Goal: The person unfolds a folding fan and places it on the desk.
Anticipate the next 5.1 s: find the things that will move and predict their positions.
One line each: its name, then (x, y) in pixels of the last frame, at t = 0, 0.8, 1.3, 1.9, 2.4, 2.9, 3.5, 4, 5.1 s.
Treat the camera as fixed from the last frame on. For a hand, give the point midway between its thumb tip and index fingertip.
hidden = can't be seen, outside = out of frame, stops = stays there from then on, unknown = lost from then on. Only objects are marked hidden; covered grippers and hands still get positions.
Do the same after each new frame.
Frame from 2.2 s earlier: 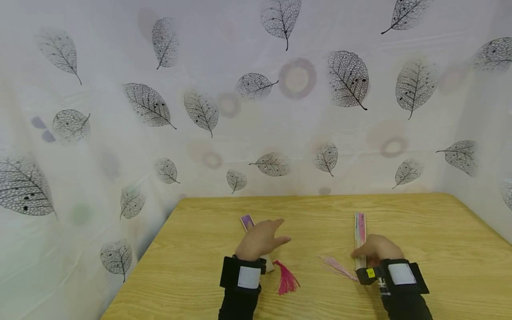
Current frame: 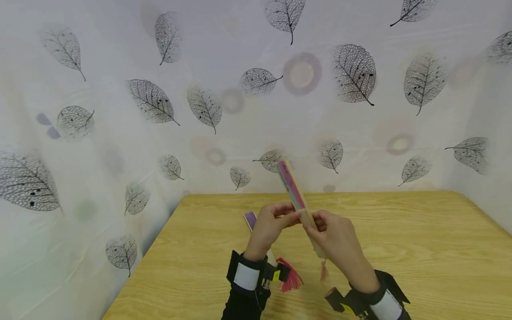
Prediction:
pink and pale green folding fan: (302, 210) (301, 204) (300, 203) (299, 203) (300, 201) (301, 199) stops

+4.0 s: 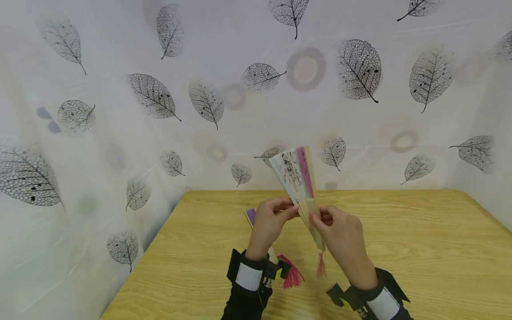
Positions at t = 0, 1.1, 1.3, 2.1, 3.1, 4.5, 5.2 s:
left hand: (299, 205) (297, 205) (297, 204) (297, 204) (293, 202) (289, 200) (287, 200)

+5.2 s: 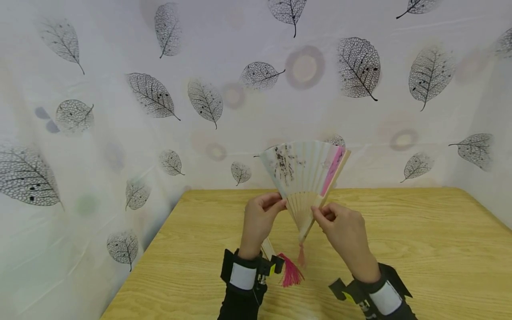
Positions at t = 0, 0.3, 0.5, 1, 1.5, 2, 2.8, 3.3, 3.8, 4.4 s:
pink and pale green folding fan: (304, 186) (305, 186) (304, 184) (303, 185) (302, 182) (303, 181) (303, 180) (301, 178) (301, 176) (303, 171)
left hand: (286, 199) (286, 198) (284, 198) (282, 197) (280, 196) (279, 196) (278, 195) (275, 193) (273, 191) (272, 189)
right hand: (317, 216) (316, 215) (319, 215) (317, 212) (318, 212) (319, 212) (319, 212) (320, 211) (318, 208) (324, 205)

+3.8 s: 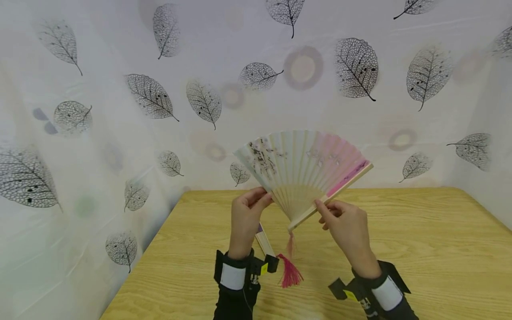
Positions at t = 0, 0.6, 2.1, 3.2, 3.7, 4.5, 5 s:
pink and pale green folding fan: (299, 176) (301, 171) (302, 167) (305, 165) (304, 164) (305, 162) (304, 160)
left hand: (272, 192) (270, 190) (265, 188) (265, 188) (265, 187) stops
right hand: (317, 208) (322, 205) (324, 206) (328, 204) stops

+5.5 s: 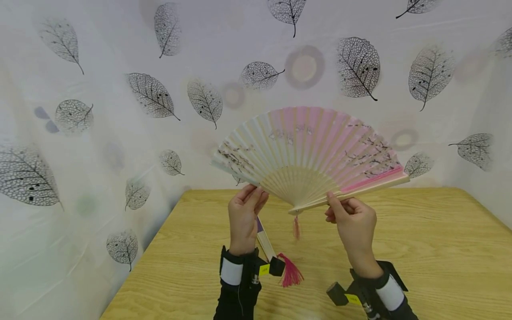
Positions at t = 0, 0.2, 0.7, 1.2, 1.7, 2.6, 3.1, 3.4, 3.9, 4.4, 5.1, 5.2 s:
pink and pale green folding fan: (304, 159) (304, 157) (304, 157) (304, 157) (302, 153) (311, 152) (355, 175) (363, 198) (365, 215) stops
left hand: (260, 186) (260, 185) (259, 185) (259, 185) (257, 185) (266, 187) (316, 195) (333, 212) (332, 225) (317, 211) (231, 192) (237, 195)
right hand: (330, 202) (332, 202) (331, 201) (332, 202) (330, 200) (342, 194) (388, 193) (393, 211) (393, 229) (391, 226) (269, 253) (268, 258)

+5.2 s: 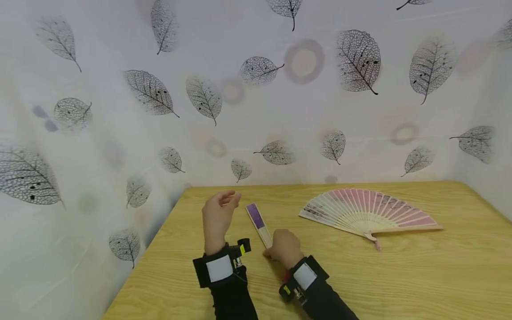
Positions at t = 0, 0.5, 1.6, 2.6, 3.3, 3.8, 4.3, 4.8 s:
purple folding fan: (262, 229) (274, 211) (308, 180) (308, 182) (306, 180) stops
left hand: (237, 191) (257, 196) (305, 190) (302, 190) (298, 189) (296, 189) stops
right hand: (270, 255) (281, 232) (307, 202) (309, 200) stops

